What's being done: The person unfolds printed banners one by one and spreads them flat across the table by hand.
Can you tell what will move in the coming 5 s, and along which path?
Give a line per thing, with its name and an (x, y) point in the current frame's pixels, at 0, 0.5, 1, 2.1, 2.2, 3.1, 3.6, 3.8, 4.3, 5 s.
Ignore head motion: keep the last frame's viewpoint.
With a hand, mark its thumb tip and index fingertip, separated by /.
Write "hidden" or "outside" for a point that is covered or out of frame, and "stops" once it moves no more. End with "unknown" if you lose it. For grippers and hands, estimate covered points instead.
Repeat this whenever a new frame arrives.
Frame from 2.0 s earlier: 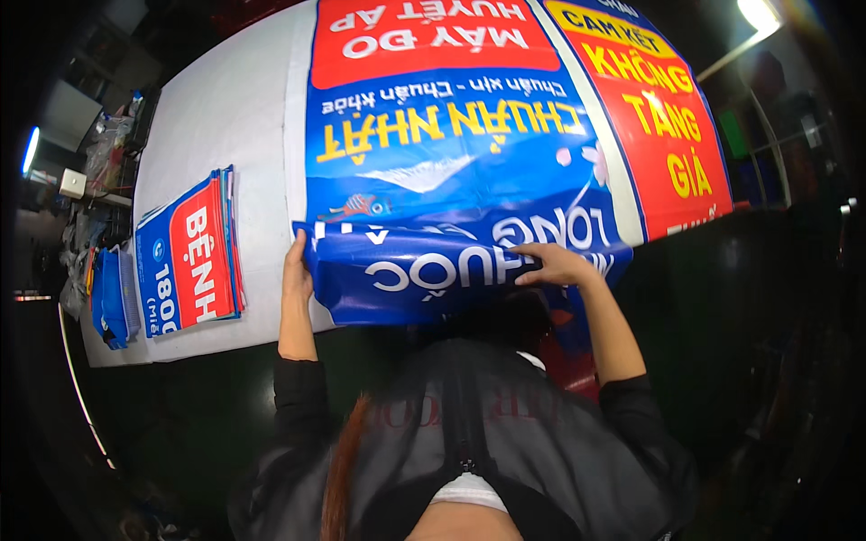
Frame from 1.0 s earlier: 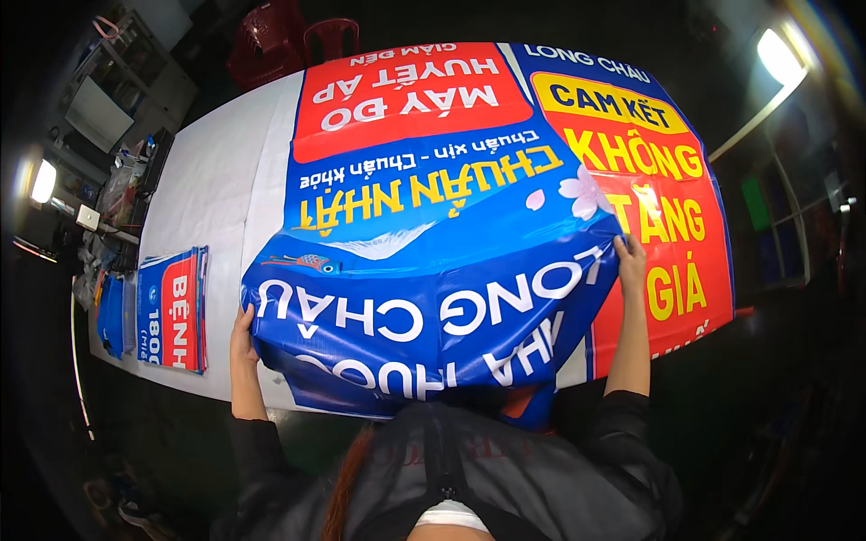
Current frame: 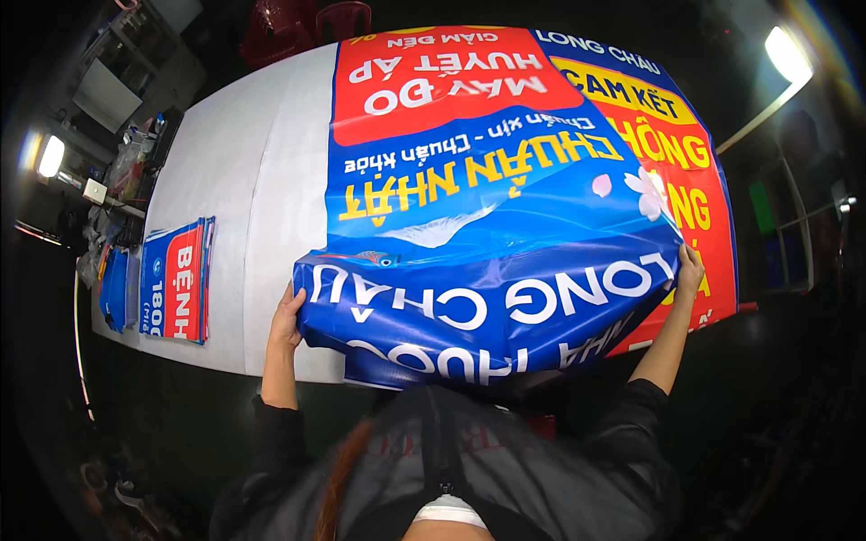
blue and red 'MÁY ĐO HUYẾT ÁP' banner: (476, 176) (485, 207) (492, 278) (512, 233) (507, 238) (509, 224) (506, 226) (498, 225) (493, 222) (328, 240)
left hand: (304, 291)/(304, 276) (304, 350)/(318, 337) (300, 357)/(305, 345) (319, 325)/(308, 328) (330, 324)/(313, 323) (325, 346)/(323, 344) (325, 354)/(321, 353) (330, 357)/(325, 355) (305, 378)/(298, 374) (204, 388)/(207, 384)
right hand: (681, 244)/(682, 241) (624, 378)/(618, 371) (665, 387)/(663, 384) (652, 290)/(656, 286) (644, 290)/(652, 288) (658, 304)/(659, 306) (659, 304)/(658, 303) (661, 305)/(660, 304) (655, 292)/(668, 283) (203, 333)/(194, 316)

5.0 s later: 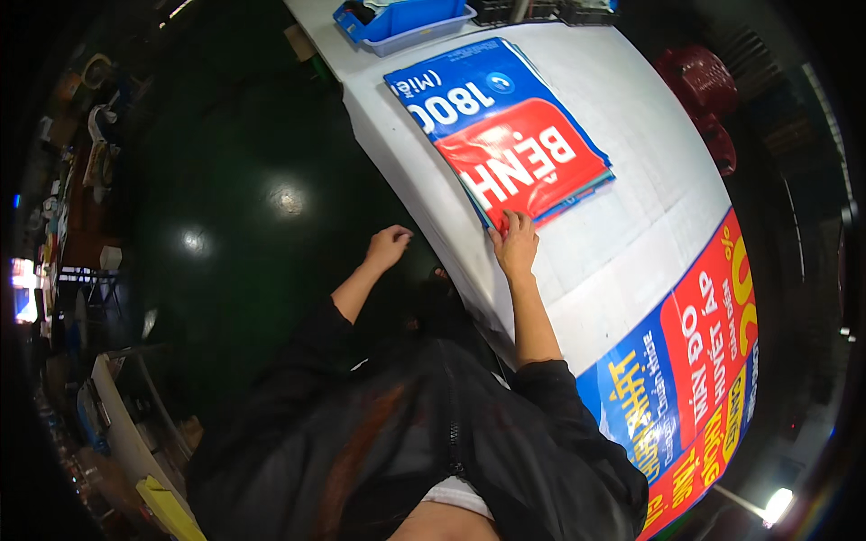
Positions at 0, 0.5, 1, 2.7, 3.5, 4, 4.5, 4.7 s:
stack of folded banners: (501, 138) (497, 141) (500, 138) outside outside stops
red, yellow and blue 'CHUYÊN THUỐC / BỆNH VIỆN' banner: (498, 135) (492, 144) (498, 137) outside outside outside (443, 103) (589, 41)
left hand: (406, 234)/(408, 232) (404, 100)/(398, 109) (428, 98)/(426, 99) outside outside outside outside outside
right hand: (494, 232)/(510, 213) (532, 221)/(564, 229) (544, 219)/(540, 232) outside outside outside (278, 43)/(319, 23) (701, 206)/(734, 260)

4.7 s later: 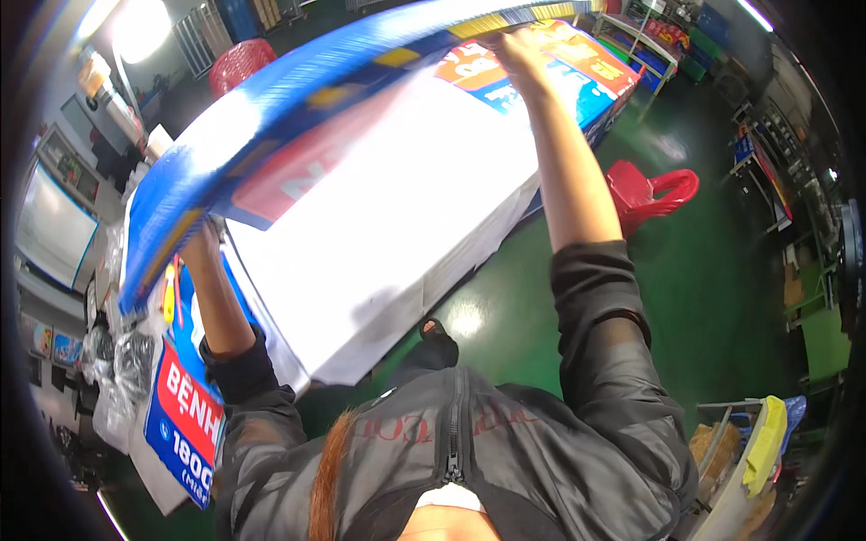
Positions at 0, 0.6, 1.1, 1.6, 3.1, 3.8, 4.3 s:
red, yellow and blue 'CHUYÊN THUỐC / BỆNH VIỆN' banner: (311, 101) (429, 184) (440, 189) (439, 192) (414, 167) (410, 165) (375, 172)
left hand: (206, 188)/(196, 166) (417, 234)/(429, 211) (401, 218)/(385, 216) (394, 224)/(379, 228) (353, 161)/(350, 174) (403, 147)/(395, 151) (424, 113)/(420, 117)
right hand: (476, 23)/(479, 18) (517, 130)/(500, 133) (486, 105)/(481, 95) (467, 200)/(456, 191) (434, 96)/(434, 90) (465, 111)/(469, 107) (436, 111)/(435, 104)

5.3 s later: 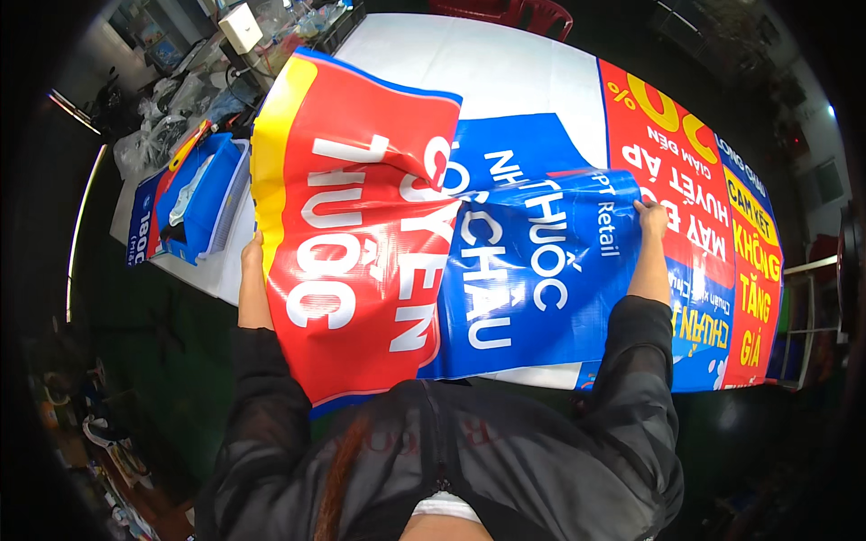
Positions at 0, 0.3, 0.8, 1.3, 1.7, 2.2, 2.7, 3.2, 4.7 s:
red, yellow and blue 'CHUYÊN THUỐC / BỆNH VIỆN' banner: (444, 243) (454, 262) (478, 259) (482, 275) (496, 245) (506, 207) (518, 179) (522, 171) (609, 275)
left hand: (258, 231)/(266, 238) (245, 258)/(252, 268) (259, 243)/(255, 254) (274, 216)/(265, 223) (211, 136)/(213, 146) (361, 235)/(350, 236) (377, 207)/(354, 202) (506, 222)/(510, 189) (422, 1)/(431, 11)
right hand: (636, 202)/(645, 206) (664, 241)/(672, 243) (692, 286)/(701, 287) (712, 289)/(718, 297) (759, 297)/(761, 301) (646, 359)/(634, 361) (632, 316)/(638, 318) (644, 275)/(642, 284) (765, 488)/(769, 473)

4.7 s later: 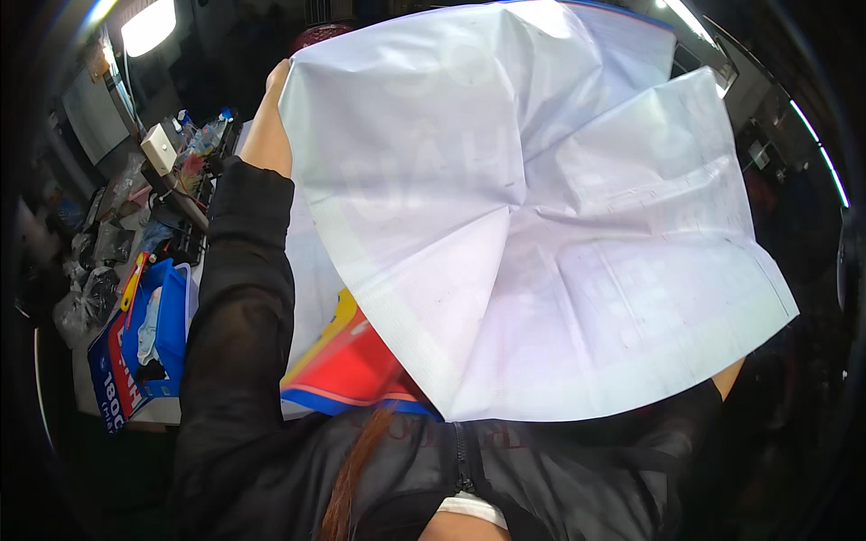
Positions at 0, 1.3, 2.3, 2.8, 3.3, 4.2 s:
red, yellow and blue 'CHUYÊN THUỐC / BỆNH VIỆN' banner: (521, 216) (440, 246) (419, 136) (362, 113) (349, 186) (321, 287)
left hand: (297, 92)/(303, 98) (387, 275)/(390, 265) (317, 65)/(335, 73) (281, 108)/(276, 119) (161, 119)/(170, 121) (108, 409)/(118, 412)
right hand: (752, 252)/(745, 244) (567, 100)/(568, 102) (556, 202)/(539, 203) (463, 84)/(462, 86) (519, 112)/(528, 105) (452, 204)/(486, 213)

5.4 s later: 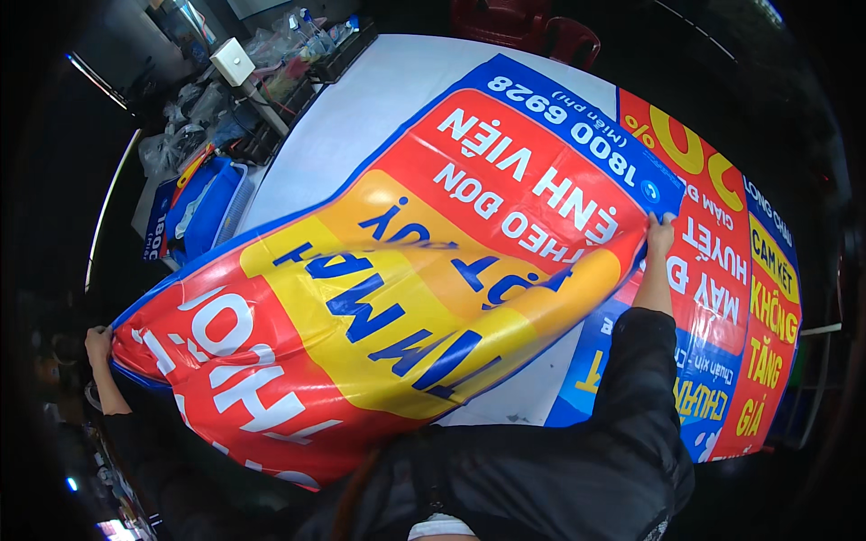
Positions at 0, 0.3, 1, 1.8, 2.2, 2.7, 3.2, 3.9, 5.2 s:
red, yellow and blue 'CHUYÊN THUỐC / BỆNH VIỆN' banner: (399, 291) (404, 278) (407, 193) (380, 228) (347, 240) (313, 282) (417, 327) (415, 302) (475, 319)
left hand: (107, 326)/(104, 329) (102, 330)/(98, 335) (149, 207)/(161, 218) (181, 262)/(191, 257) (174, 212)/(183, 195) (169, 142)/(167, 132) (256, 296)/(263, 294) (262, 345)/(274, 348) (290, 346)/(289, 342)
right hand: (650, 213)/(660, 216) (643, 77)/(644, 83) (593, 278)/(593, 281) (427, 355)/(423, 361) (392, 356)/(377, 369) (629, 404)/(614, 386) (594, 450)/(598, 446) (578, 449)/(574, 452) (596, 451)/(597, 450)

